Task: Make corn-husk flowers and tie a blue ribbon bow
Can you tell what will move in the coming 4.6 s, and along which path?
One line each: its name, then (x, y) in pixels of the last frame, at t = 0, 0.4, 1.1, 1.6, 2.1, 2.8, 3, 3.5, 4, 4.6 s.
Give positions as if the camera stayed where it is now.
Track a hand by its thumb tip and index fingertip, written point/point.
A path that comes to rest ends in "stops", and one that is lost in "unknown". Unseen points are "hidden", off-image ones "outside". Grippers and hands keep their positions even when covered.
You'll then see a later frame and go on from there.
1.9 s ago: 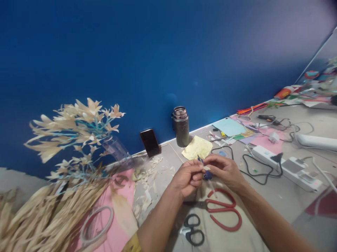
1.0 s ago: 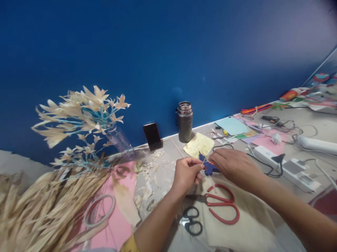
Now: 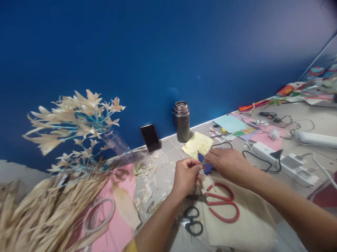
small corn-husk flower on wire stem: (204, 166) (203, 166) (196, 161) (179, 182) (182, 190) (176, 184) (179, 182) (183, 181) (182, 186) (179, 184)
left hand: (204, 165)/(202, 166) (203, 166)/(203, 167) (197, 160)/(195, 164) (177, 180)/(179, 183) (180, 185)/(182, 186) (178, 188)/(178, 197) (181, 186)/(182, 192) (182, 183)/(180, 183) (180, 186)/(180, 190) (179, 185)/(177, 188)
right hand: (213, 162)/(211, 164) (211, 162)/(210, 163) (208, 153)/(205, 155) (179, 178)/(181, 181) (179, 184)/(185, 187) (177, 184)/(177, 185) (178, 178)/(182, 184) (179, 174)/(186, 180) (180, 184)/(186, 188) (181, 176)/(185, 184)

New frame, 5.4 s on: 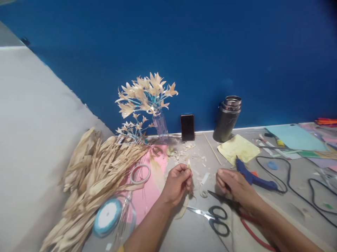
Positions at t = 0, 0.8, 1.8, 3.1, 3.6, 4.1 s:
small corn-husk flower on wire stem: (189, 165) (196, 175) (191, 168) (174, 164) (175, 166) (180, 170)
left hand: (193, 170)/(188, 173) (196, 176)/(194, 180) (192, 171)/(189, 177) (178, 169)/(173, 172) (179, 170)/(175, 173) (183, 172)/(179, 176)
right hand: (214, 171)/(222, 186) (198, 174)/(198, 178) (212, 172)/(217, 185) (218, 170)/(225, 180) (202, 173)/(202, 175) (201, 172)/(197, 171)

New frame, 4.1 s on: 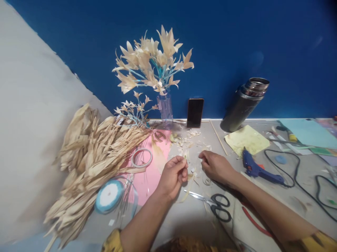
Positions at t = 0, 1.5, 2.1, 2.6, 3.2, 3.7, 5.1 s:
small corn-husk flower on wire stem: (186, 157) (188, 158) (191, 160) (196, 167) (194, 162) (190, 159) (192, 164)
small corn-husk petal: hidden hidden (202, 169) (199, 169) (196, 164) hidden hidden
left hand: (189, 160)/(184, 163) (192, 163)/(186, 166) (194, 164)/(190, 167) (199, 169)/(194, 170) (196, 165)/(192, 169) (194, 163)/(189, 166) (193, 165)/(190, 171)
right hand: (205, 161)/(201, 159) (206, 162)/(202, 161) (205, 167)/(202, 167) (204, 166)/(201, 168) (197, 169)/(197, 165) (203, 167)/(205, 170) (207, 169)/(202, 173)

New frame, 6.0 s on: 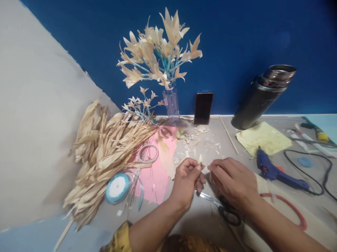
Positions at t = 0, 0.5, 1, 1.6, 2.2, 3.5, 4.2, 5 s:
small corn-husk flower on wire stem: (201, 162) (203, 164) (206, 166) (207, 170) (205, 163) (253, 141) (257, 145) (256, 145)
blue hot glue gun: (276, 172) (276, 172) (276, 172) (276, 172) (276, 172) (301, 157) (288, 160) (284, 160)
left hand: (203, 165)/(197, 169) (203, 167)/(199, 171) (204, 169)/(200, 171) (208, 171)/(199, 171) (210, 165)/(199, 166) (251, 138)/(248, 137) (258, 140)/(250, 139) (258, 137)/(246, 137)
right hand: (213, 169)/(209, 171) (212, 170)/(208, 173) (207, 166)/(208, 167) (209, 172)/(213, 171) (232, 157)/(232, 158) (297, 167)/(277, 169) (288, 168)/(269, 171) (284, 170)/(266, 166)

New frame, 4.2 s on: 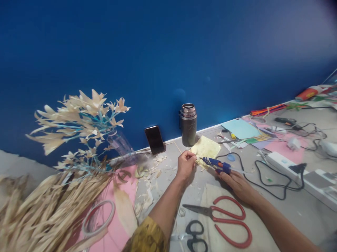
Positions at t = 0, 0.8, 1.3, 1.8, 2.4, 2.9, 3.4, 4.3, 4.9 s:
small corn-husk flower on wire stem: (200, 161) (199, 161) (195, 152) (208, 160) (210, 159) (212, 159) (226, 171) (228, 169) (220, 158)
blue hot glue gun: (219, 166) (218, 167) (215, 173) (230, 183) stops
left hand: (198, 156)/(194, 157) (197, 154)/(192, 156) (197, 153)/(191, 155) (209, 155)/(202, 157) (212, 157)/(204, 158) (212, 158)/(207, 159) (219, 169)/(226, 169) (224, 171)/(229, 170) (224, 164)/(210, 158)
right hand: (220, 173)/(216, 179) (220, 175)/(213, 175) (219, 179)/(214, 174) (210, 159)/(211, 159) (209, 156)/(211, 158) (213, 151)/(212, 157) (237, 164)/(232, 168) (233, 171)/(232, 174) (229, 159)/(226, 156)

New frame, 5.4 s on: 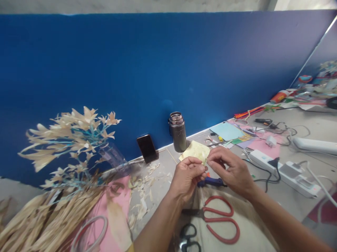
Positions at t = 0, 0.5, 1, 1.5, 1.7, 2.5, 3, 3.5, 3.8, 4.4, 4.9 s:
small corn-husk flower on wire stem: (205, 163) (206, 164) (205, 164) (206, 163) (207, 164) (209, 167) (211, 169) (213, 169) (214, 169) (216, 169) (214, 171)
left hand: (208, 167)/(200, 163) (209, 166)/(204, 164) (202, 163)/(203, 162) (205, 165)/(204, 165) (205, 165)/(205, 165) (211, 170)/(211, 171) (206, 168)/(211, 171) (209, 170)/(216, 170) (212, 170)/(215, 171) (213, 171)/(215, 172) (209, 169)/(212, 171)
right hand: (211, 160)/(210, 165) (212, 160)/(211, 165) (211, 161)/(209, 166) (212, 162)/(211, 164) (212, 165)/(211, 165) (212, 165)/(211, 169) (216, 166)/(215, 169) (218, 167)/(218, 173) (220, 166)/(220, 174) (221, 167)/(220, 174) (221, 174)/(222, 177)

